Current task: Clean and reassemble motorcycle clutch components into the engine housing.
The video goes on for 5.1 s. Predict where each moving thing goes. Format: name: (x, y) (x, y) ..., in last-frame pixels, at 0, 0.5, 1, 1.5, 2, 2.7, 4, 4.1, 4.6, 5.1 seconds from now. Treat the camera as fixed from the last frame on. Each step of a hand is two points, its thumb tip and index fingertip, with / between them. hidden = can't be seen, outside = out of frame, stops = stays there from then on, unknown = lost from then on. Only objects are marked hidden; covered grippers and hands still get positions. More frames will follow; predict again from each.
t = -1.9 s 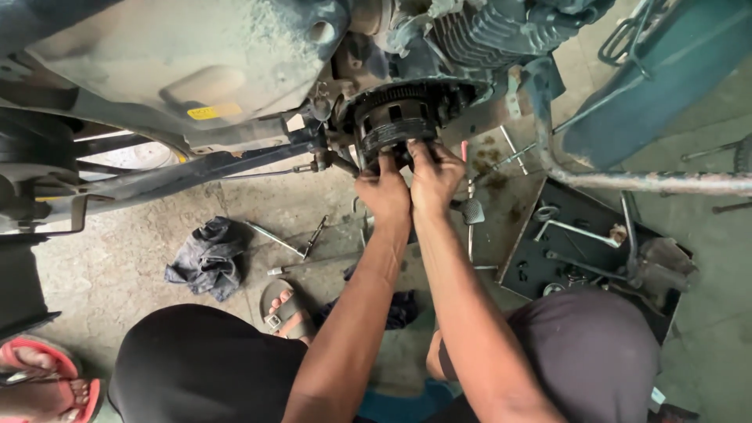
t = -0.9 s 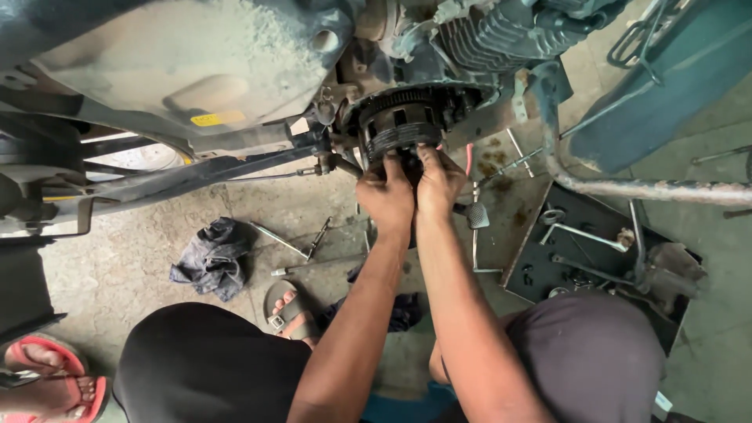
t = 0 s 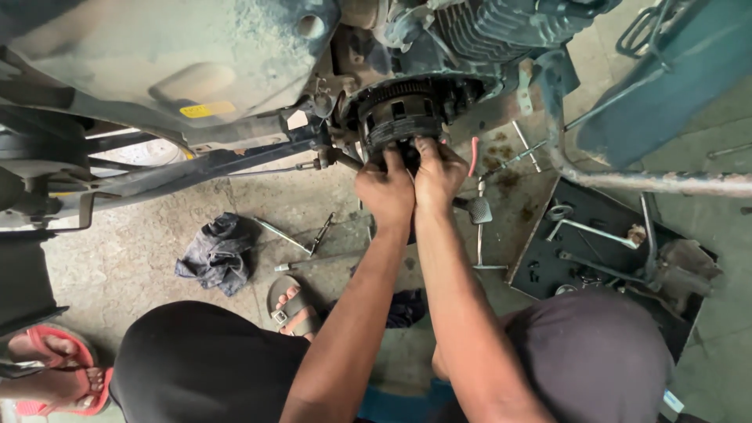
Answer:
round clutch hub and plate stack: (404, 132) (403, 128) (407, 135) (428, 212) (458, 222) (424, 170) (426, 175) (425, 174) (425, 171) (422, 186)
left hand: (391, 145)/(396, 163) (390, 147)/(403, 150) (389, 148)/(404, 154) (391, 221)/(403, 232) (447, 237)/(442, 223) (413, 184)/(418, 181) (420, 185)/(415, 166) (420, 186)/(415, 166) (419, 185)/(417, 171) (413, 197)/(412, 176)
right hand: (423, 139)/(420, 138) (421, 139)/(416, 149) (425, 145)/(421, 149) (455, 228)/(455, 198) (500, 228)/(482, 184) (440, 180)/(441, 166) (440, 186)/(443, 170) (438, 187)/(440, 172) (437, 186)/(441, 168) (436, 197)/(437, 177)

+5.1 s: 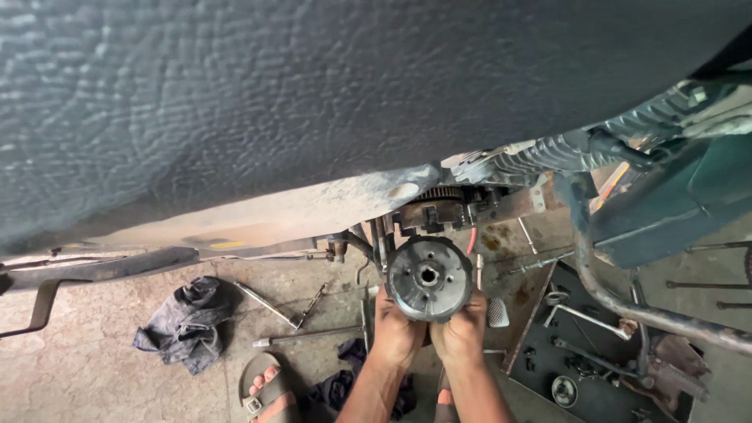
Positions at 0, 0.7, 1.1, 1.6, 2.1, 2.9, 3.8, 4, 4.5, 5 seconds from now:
round clutch hub and plate stack: (429, 277) (430, 270) (427, 255) (424, 237) (426, 233) (425, 231) (418, 225) (419, 231) stops
left hand: (420, 290)/(420, 267) (428, 286)/(427, 272) (413, 263)/(424, 267) (409, 251)/(423, 256) (412, 248)/(421, 252) (409, 243)/(421, 250) (407, 239)/(414, 238) stops
right hand: (443, 289)/(444, 268) (447, 288)/(446, 272) (447, 265)/(443, 260) (444, 245)/(440, 245) (443, 245)/(440, 244) (444, 240)/(439, 246) (450, 242)/(462, 235) (445, 224)/(476, 226) (445, 223)/(469, 216) (457, 218)/(477, 212)

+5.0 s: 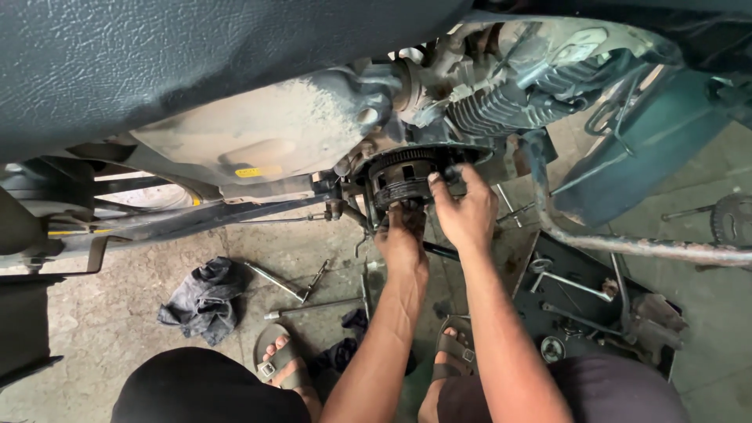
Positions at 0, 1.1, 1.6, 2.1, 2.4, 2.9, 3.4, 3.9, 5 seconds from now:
round clutch hub and plate stack: (405, 193) (411, 190) (408, 193) (404, 190) (402, 192) (395, 227) (281, 319) (337, 261) (401, 206)
left hand: (395, 203)/(401, 203) (399, 206)/(405, 204) (395, 204)/(401, 205) (395, 200)/(401, 204) (391, 203)/(395, 203) (377, 232)/(383, 237) (265, 326)/(274, 319) (319, 270)/(323, 281) (385, 210)/(393, 210)
right hand: (432, 176)/(449, 171) (425, 195)/(426, 202) (423, 197)/(420, 204) (421, 198)/(415, 195) (418, 197)/(415, 197) (427, 227)/(423, 224) (391, 177)/(397, 173) (408, 188)/(401, 190) (417, 209)/(417, 211)

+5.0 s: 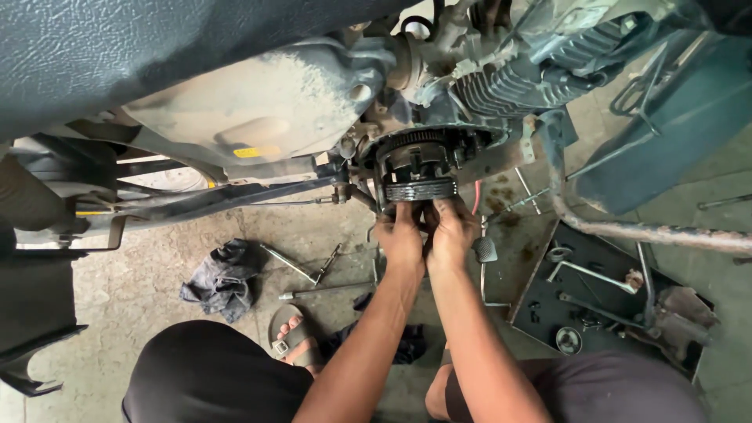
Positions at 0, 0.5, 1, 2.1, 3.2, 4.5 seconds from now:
round clutch hub and plate stack: (421, 192) (416, 173) (414, 172) (415, 166) (415, 165) (422, 158)
left hand: (404, 196)/(412, 196) (402, 189)/(409, 189) (403, 184)/(405, 192) (401, 180)/(411, 184) (406, 179)/(415, 185) (410, 168)/(420, 172)
right hand: (437, 195)/(438, 198) (434, 182)/(432, 176) (435, 179)/(431, 176) (432, 174)/(432, 172) (429, 171)/(431, 170) (434, 161)/(435, 168)

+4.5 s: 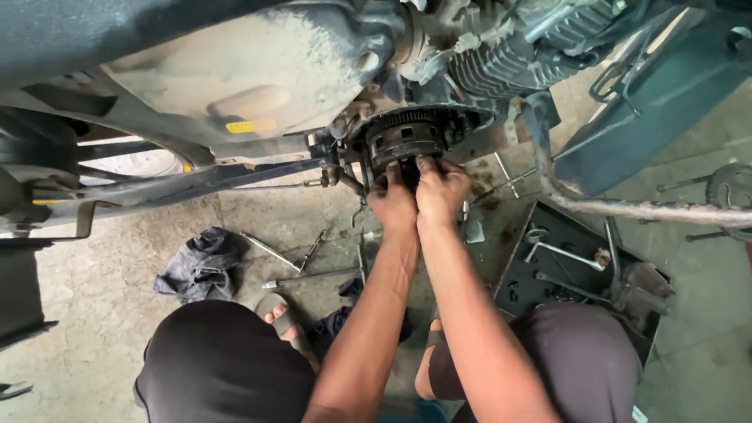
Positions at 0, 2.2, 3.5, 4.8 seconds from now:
left hand: (394, 163)/(404, 167) (61, 91)/(47, 89) (385, 176)/(394, 178) (387, 173)/(399, 169)
right hand: (420, 156)/(421, 163) (408, 107)/(412, 99) (414, 170)/(417, 179) (414, 163)/(415, 166)

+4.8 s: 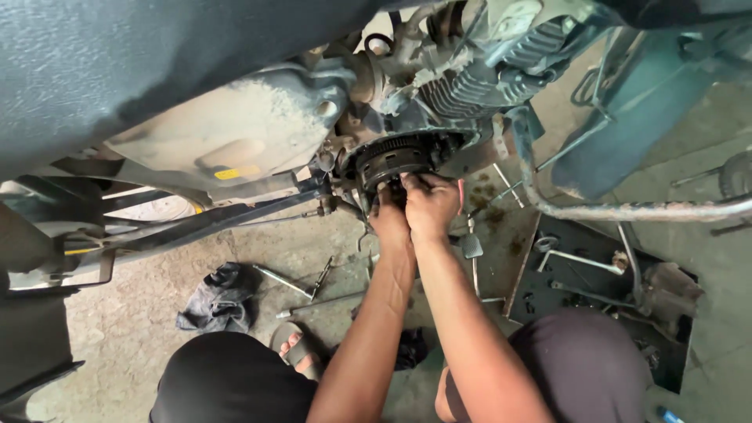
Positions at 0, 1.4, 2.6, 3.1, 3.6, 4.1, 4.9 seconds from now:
round clutch hub and plate stack: (396, 172) (391, 168) (391, 171) (390, 173) (390, 173) (399, 169) (409, 180)
left hand: (384, 185)/(395, 181) (380, 180)/(393, 182) (378, 183)/(392, 186) (363, 190)/(345, 175) (370, 192)/(359, 177) (389, 196)/(387, 189) (408, 223)/(397, 221)
right hand: (406, 173)/(408, 176) (402, 169)/(405, 180) (401, 173)/(403, 177) (415, 181)/(424, 176) (417, 178)/(434, 173) (404, 174)/(420, 173) (434, 216)/(441, 209)

